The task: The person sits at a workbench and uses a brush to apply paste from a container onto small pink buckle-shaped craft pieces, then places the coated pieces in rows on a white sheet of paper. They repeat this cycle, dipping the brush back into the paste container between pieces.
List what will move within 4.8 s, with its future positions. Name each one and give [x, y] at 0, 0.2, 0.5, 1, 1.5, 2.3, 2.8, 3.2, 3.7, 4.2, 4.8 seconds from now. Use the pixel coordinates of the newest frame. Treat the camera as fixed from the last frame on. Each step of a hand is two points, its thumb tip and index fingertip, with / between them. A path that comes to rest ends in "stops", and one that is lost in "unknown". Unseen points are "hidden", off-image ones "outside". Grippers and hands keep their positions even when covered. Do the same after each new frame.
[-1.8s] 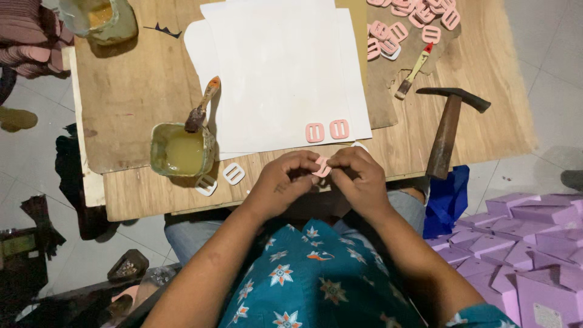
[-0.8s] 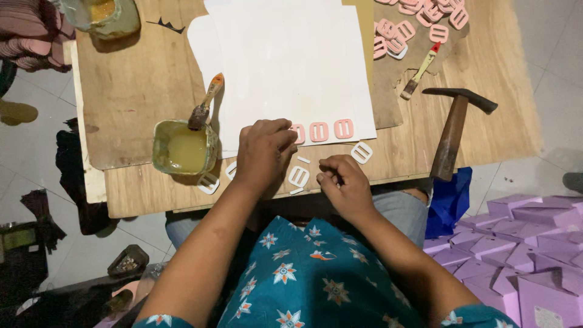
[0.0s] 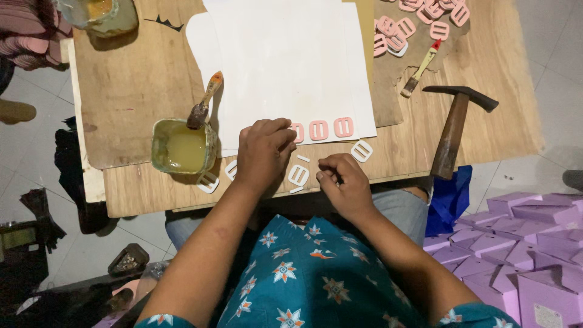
pink buckle piece: [295, 133] [294, 132] [292, 134] [289, 136] [279, 147] stops
pink buckle piece: [298, 175] [298, 175] [298, 175] [298, 175] [300, 187] [300, 164] [273, 130] stops
left hand: [295, 146]/[294, 137] [294, 146]/[294, 137] [295, 145]/[295, 137] [290, 150]/[295, 133] [302, 193]/[295, 169] [297, 183]/[291, 159] [270, 143]/[266, 120] [269, 144]/[267, 122] stops
right hand: [321, 174]/[322, 164] [319, 174]/[321, 162] [314, 163]/[315, 147] [298, 167]/[302, 140] [306, 172]/[315, 157] [309, 166]/[313, 158] [315, 160]/[320, 151] stops

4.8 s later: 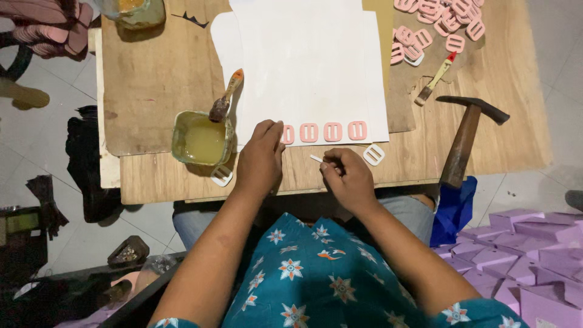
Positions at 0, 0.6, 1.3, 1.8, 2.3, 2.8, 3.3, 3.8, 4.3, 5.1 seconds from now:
white paper sheet: [310, 71] [310, 71] [310, 71] [310, 66] [322, 71] stops
pink buckle piece: [286, 134] [286, 133] [311, 138] stops
pink buckle piece: [373, 155] [373, 155] [373, 155] [373, 155] [373, 155] [374, 156] [317, 162] [302, 171] [281, 144] [281, 141]
left hand: [282, 145]/[280, 125] [282, 143]/[280, 123] [278, 168]/[279, 150] [262, 182]/[259, 164] [260, 171]/[259, 160] [262, 178]/[264, 169] [259, 170]/[256, 159] [299, 185]/[295, 165] [281, 154]/[276, 133] [278, 153]/[275, 131]
right hand: [324, 165]/[329, 155] [302, 162]/[299, 142] [318, 141]/[324, 119] [359, 105]/[370, 102] [397, 106]/[411, 98] [372, 161]/[384, 153] [329, 168]/[324, 159] [312, 177]/[312, 163] [315, 180]/[317, 171] [317, 179]/[321, 174]

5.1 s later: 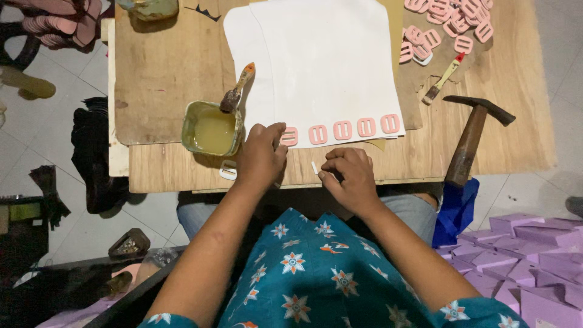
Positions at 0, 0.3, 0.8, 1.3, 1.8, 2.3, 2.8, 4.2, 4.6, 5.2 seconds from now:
left hand: [284, 148]/[282, 126] [285, 147]/[283, 126] [284, 147]/[283, 126] [285, 146]/[283, 126] [285, 148]/[284, 126] [296, 152]/[295, 126] [300, 152]/[293, 125] [299, 156]/[291, 140] [296, 154]/[291, 139] [294, 152]/[291, 140]
right hand: [322, 175]/[326, 170] [323, 175]/[326, 169] [322, 175]/[325, 169] [322, 174]/[326, 168] [299, 161]/[294, 141] [322, 145]/[323, 124] [326, 144]/[332, 136] [321, 131]/[328, 125] [322, 132]/[330, 125] [319, 132]/[324, 129]

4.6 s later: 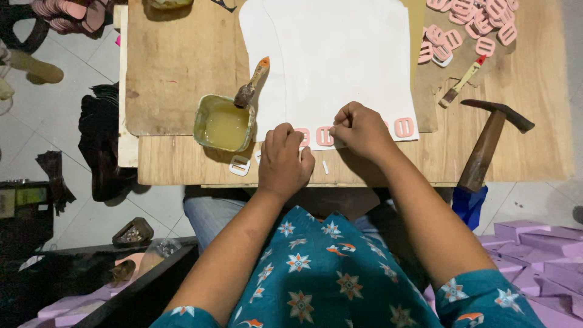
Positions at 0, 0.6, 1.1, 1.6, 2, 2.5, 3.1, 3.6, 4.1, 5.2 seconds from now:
pink buckle piece: [354, 131] [354, 131] [354, 131] [354, 135] [373, 133] [350, 134] stops
left hand: [306, 152]/[302, 137] [304, 150]/[302, 137] [313, 153]/[317, 137] [312, 153]/[315, 134] [311, 151]/[313, 132] [310, 153]/[311, 132] [309, 152]/[312, 133] [306, 151]/[306, 133] stops
right hand: [333, 130]/[342, 124] [330, 131]/[335, 128] [351, 120]/[352, 114] [356, 140]/[362, 129] [383, 137]/[382, 132] [358, 130]/[367, 119] [355, 131]/[364, 124] [392, 124]/[396, 121] [347, 147]/[351, 125] [370, 141]/[384, 113]

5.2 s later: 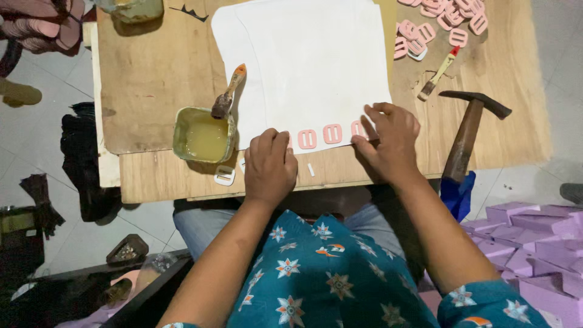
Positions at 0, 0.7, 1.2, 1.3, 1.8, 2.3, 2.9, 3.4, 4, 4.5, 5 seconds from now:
pink buckle piece: [359, 128] [359, 128] [371, 135] [389, 120] [361, 127] stops
right hand: [354, 139]/[365, 111] [372, 137]/[375, 124] [379, 134]/[382, 126] [394, 126]/[394, 121] [370, 122]/[371, 113] [364, 123]/[372, 110] [362, 124]/[372, 111] [389, 125]/[400, 117] [347, 143]/[362, 119] [343, 147]/[351, 129] [314, 173]/[319, 146]

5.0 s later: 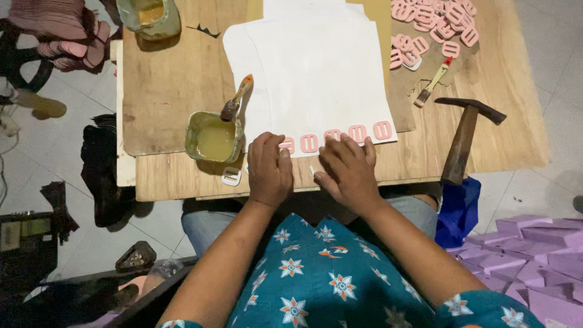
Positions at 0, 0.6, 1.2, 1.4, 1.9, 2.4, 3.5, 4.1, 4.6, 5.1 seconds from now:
pink buckle piece: hidden hidden [276, 169] [277, 173] [287, 161] [298, 128] [291, 123] [305, 98] [292, 123] [289, 124]
left hand: [284, 151]/[282, 136] [243, 128]/[268, 119] [265, 165]/[267, 162] [266, 176]/[265, 172] [280, 162]/[280, 153] [276, 166]/[277, 160] [278, 167]/[274, 160] stops
right hand: [316, 177]/[321, 151] [291, 181]/[288, 158] [281, 181]/[283, 164] [283, 181]/[287, 168] [294, 162]/[294, 151] [305, 124]/[307, 123] [297, 119]/[305, 113] [311, 94]/[309, 87] [298, 114]/[297, 111] [293, 115]/[300, 104]

